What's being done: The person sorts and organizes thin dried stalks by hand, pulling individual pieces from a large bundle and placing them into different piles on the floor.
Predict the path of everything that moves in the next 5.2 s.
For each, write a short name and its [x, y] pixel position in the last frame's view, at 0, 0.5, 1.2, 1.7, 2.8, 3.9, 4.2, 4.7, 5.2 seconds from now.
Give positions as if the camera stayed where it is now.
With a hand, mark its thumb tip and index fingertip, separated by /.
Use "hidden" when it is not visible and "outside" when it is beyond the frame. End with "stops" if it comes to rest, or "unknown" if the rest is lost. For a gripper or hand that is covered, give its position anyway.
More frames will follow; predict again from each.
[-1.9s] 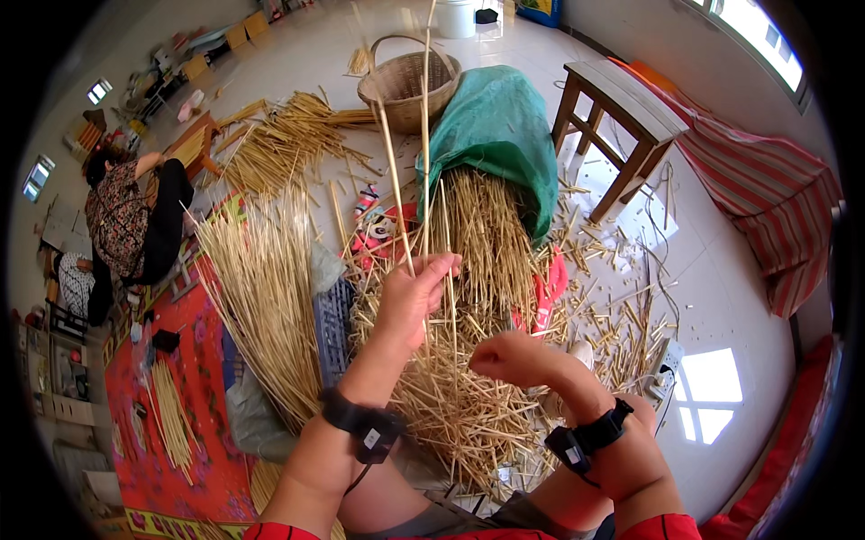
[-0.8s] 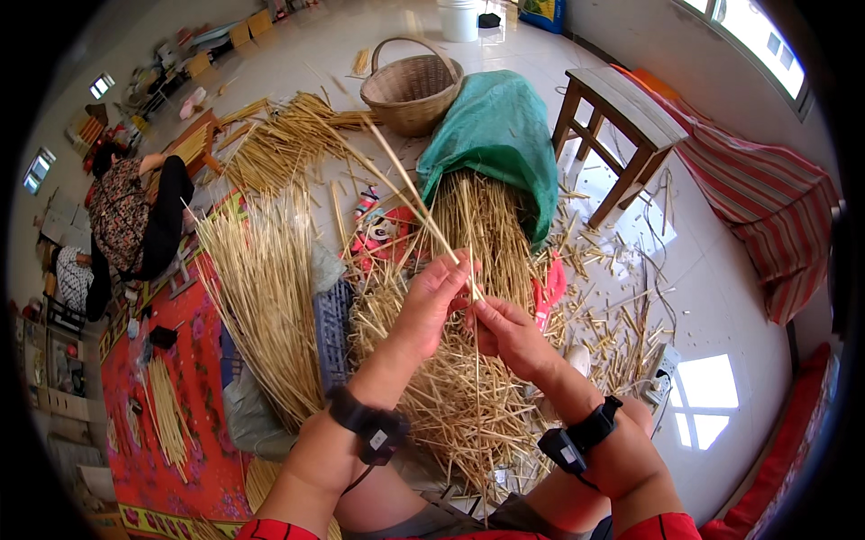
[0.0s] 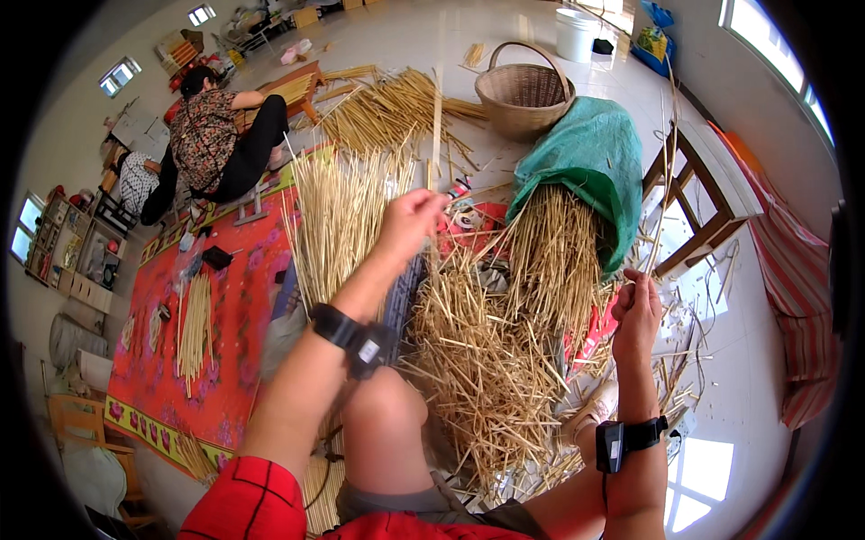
pale straw stalk: [437, 148] [298, 211] hidden hidden hidden hidden hidden hidden hidden
long dried straw stalk: hidden hidden [536, 196] [534, 186] [253, 202] [602, 178] [618, 185] stops
dried straw stalk with sheath: [666, 189] [646, 189] [551, 190] [539, 199] hidden [666, 221] stops
left hand: [443, 201]/[448, 206] [303, 270]/[301, 273] [554, 266]/[558, 263] [550, 270]/[558, 276] [316, 190]/[320, 185] [569, 310]/[566, 310] [573, 316]/[571, 316] stops
right hand: [645, 275]/[627, 274] [631, 278]/[612, 280] [547, 309]/[529, 319] [560, 304]/[530, 317] [628, 336]/[627, 339] [588, 299]/[586, 302] [589, 306]/[590, 307] [594, 300]/[592, 305] [596, 300]/[591, 305]

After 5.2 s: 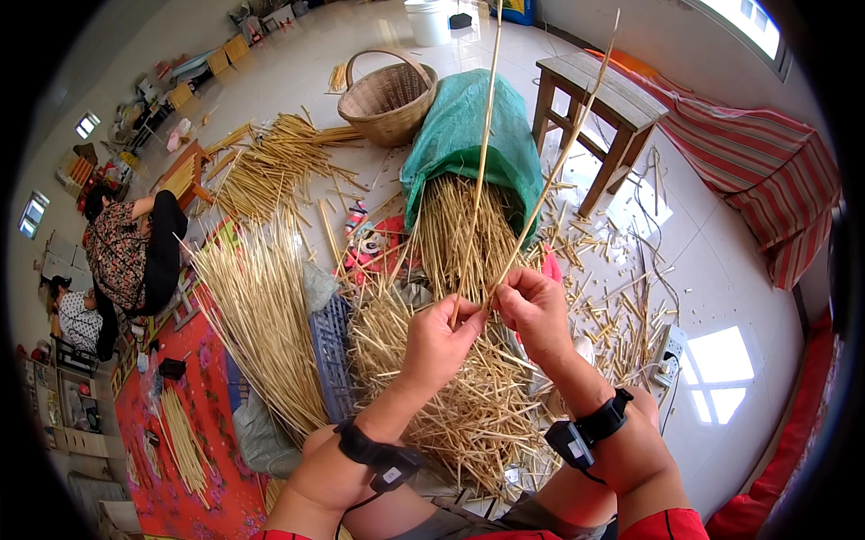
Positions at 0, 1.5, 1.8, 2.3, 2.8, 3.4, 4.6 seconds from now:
long dried straw stalk: [484, 155] [462, 156] [458, 155] [483, 155] [473, 155] [455, 156] [449, 156]
right hand: [501, 287]/[498, 295] [493, 298]/[489, 303] [493, 293]/[489, 301] [493, 294]/[485, 299] [493, 295]/[486, 299] [486, 301]/[488, 306] [491, 303]/[488, 309]

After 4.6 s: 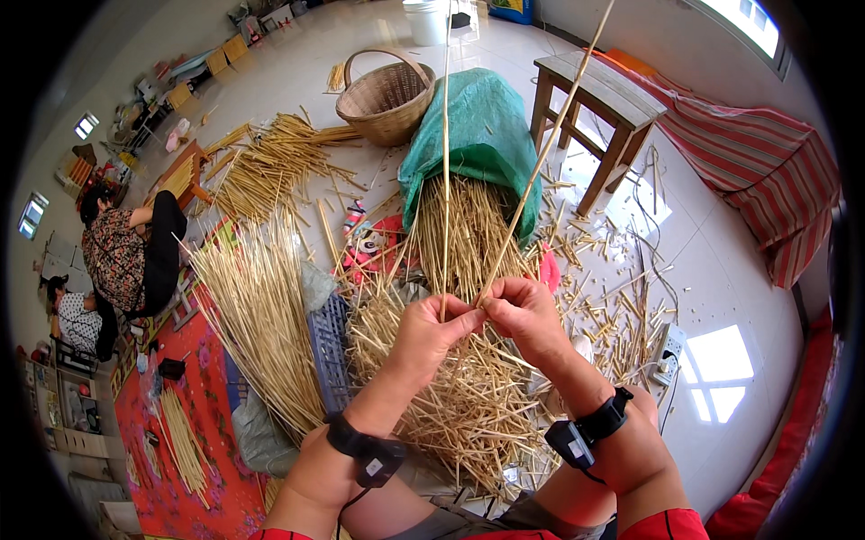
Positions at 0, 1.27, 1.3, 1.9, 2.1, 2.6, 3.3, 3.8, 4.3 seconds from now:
long dried straw stalk: [446, 155] [477, 157] [479, 157] [488, 158] [482, 160] [436, 156] [300, 165] [490, 164] [523, 198]
dried straw stalk with sheath: [537, 169] [503, 183] [501, 183] [506, 185] [508, 186] [431, 196] [344, 195] [533, 178] [545, 185]
left hand: [481, 314]/[475, 316] [479, 314]/[483, 321] [479, 313]/[483, 321] [477, 315]/[488, 321] [480, 313]/[483, 312] [468, 301]/[467, 303] [386, 256]/[388, 260] [488, 331]/[487, 331] [493, 347]/[491, 343]
right hand: [488, 302]/[486, 308] [490, 302]/[490, 303] [490, 302]/[490, 303] [491, 297]/[490, 299] [487, 300]/[489, 302] [477, 311]/[482, 316] [509, 312]/[515, 316] [523, 254]/[515, 253] [527, 258]/[519, 258]

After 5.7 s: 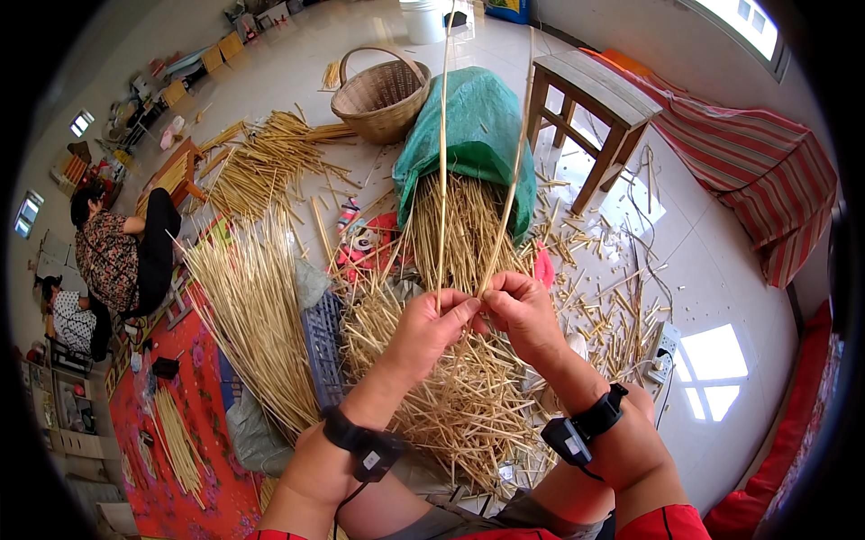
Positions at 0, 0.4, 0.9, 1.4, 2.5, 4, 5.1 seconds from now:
long dried straw stalk: [443, 148] [435, 148] [441, 148] [449, 147] [381, 140] [435, 156] [454, 152]
dried straw stalk with sheath: [514, 182] [527, 182] [529, 182] [529, 182] [459, 205] [482, 250] [482, 261]
left hand: [475, 304]/[483, 310] [472, 295]/[475, 297] [476, 304]/[481, 308] [475, 305]/[483, 308] [442, 282]/[447, 283] [466, 301]/[469, 302] [473, 304]/[474, 306]
right hand: [486, 294]/[487, 296] [481, 288]/[481, 295] [486, 292]/[486, 295] [487, 290]/[483, 289] [467, 325]/[473, 321] [475, 291]/[474, 293] [482, 289]/[481, 294]

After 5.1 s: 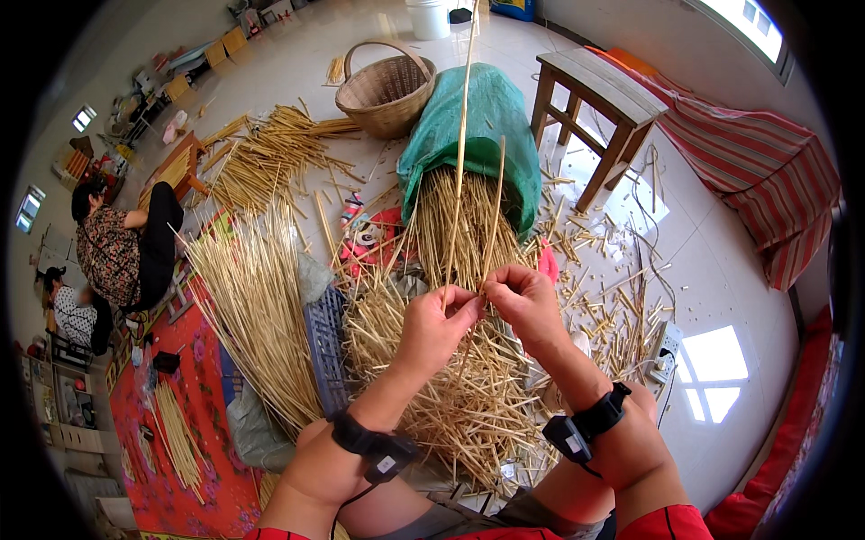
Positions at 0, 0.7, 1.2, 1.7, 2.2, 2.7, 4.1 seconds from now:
long dried straw stalk: [461, 146] [454, 151] [464, 152] [439, 147] [423, 143] [411, 142] [409, 149]
dried straw stalk with sheath: [488, 256] [494, 253] [496, 255] [492, 248] [490, 248] [471, 257] [445, 261]
left hand: [479, 300]/[479, 302] [477, 300]/[476, 301] [483, 304]/[481, 305] [479, 300]/[475, 300] [472, 295]/[469, 290] [457, 286]/[462, 284] [451, 288]/[451, 286]
right hand: [488, 285]/[487, 291] [483, 288]/[487, 293] [491, 291]/[489, 294] [484, 286]/[484, 288] [483, 281]/[482, 283] [460, 306]/[458, 308] [459, 307]/[465, 299]

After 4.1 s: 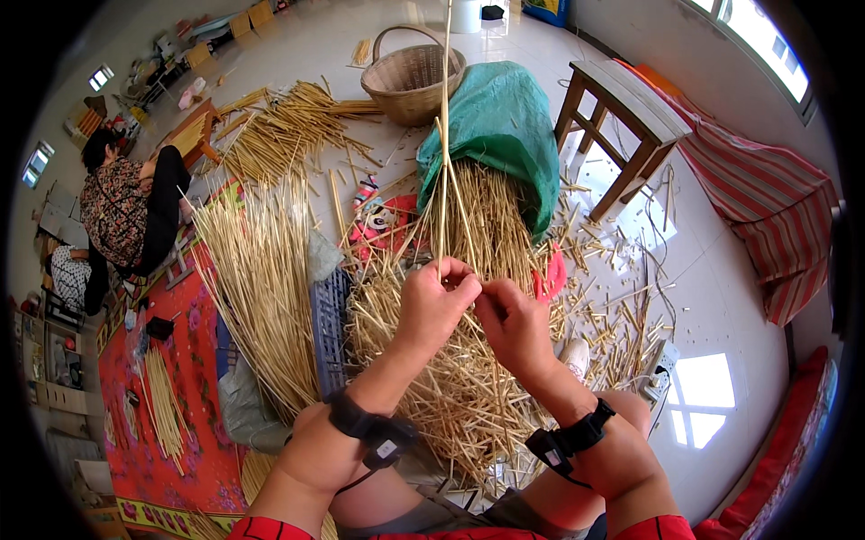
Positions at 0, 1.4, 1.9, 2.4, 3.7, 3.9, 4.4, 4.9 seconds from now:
long dried straw stalk: [446, 135] [429, 130] [435, 133] [447, 130] [436, 129] [438, 128] [440, 129] [459, 133]
dried straw stalk with sheath: [469, 252] [472, 258] [473, 264] [480, 260] [479, 265] [480, 265] [476, 264] [514, 253]
right hand: [479, 301]/[485, 293] [481, 298]/[484, 294] [480, 304]/[481, 299] [480, 294]/[481, 292] [485, 290]/[475, 298] [486, 290]/[474, 294] [483, 293]/[469, 299] [513, 271]/[500, 273]

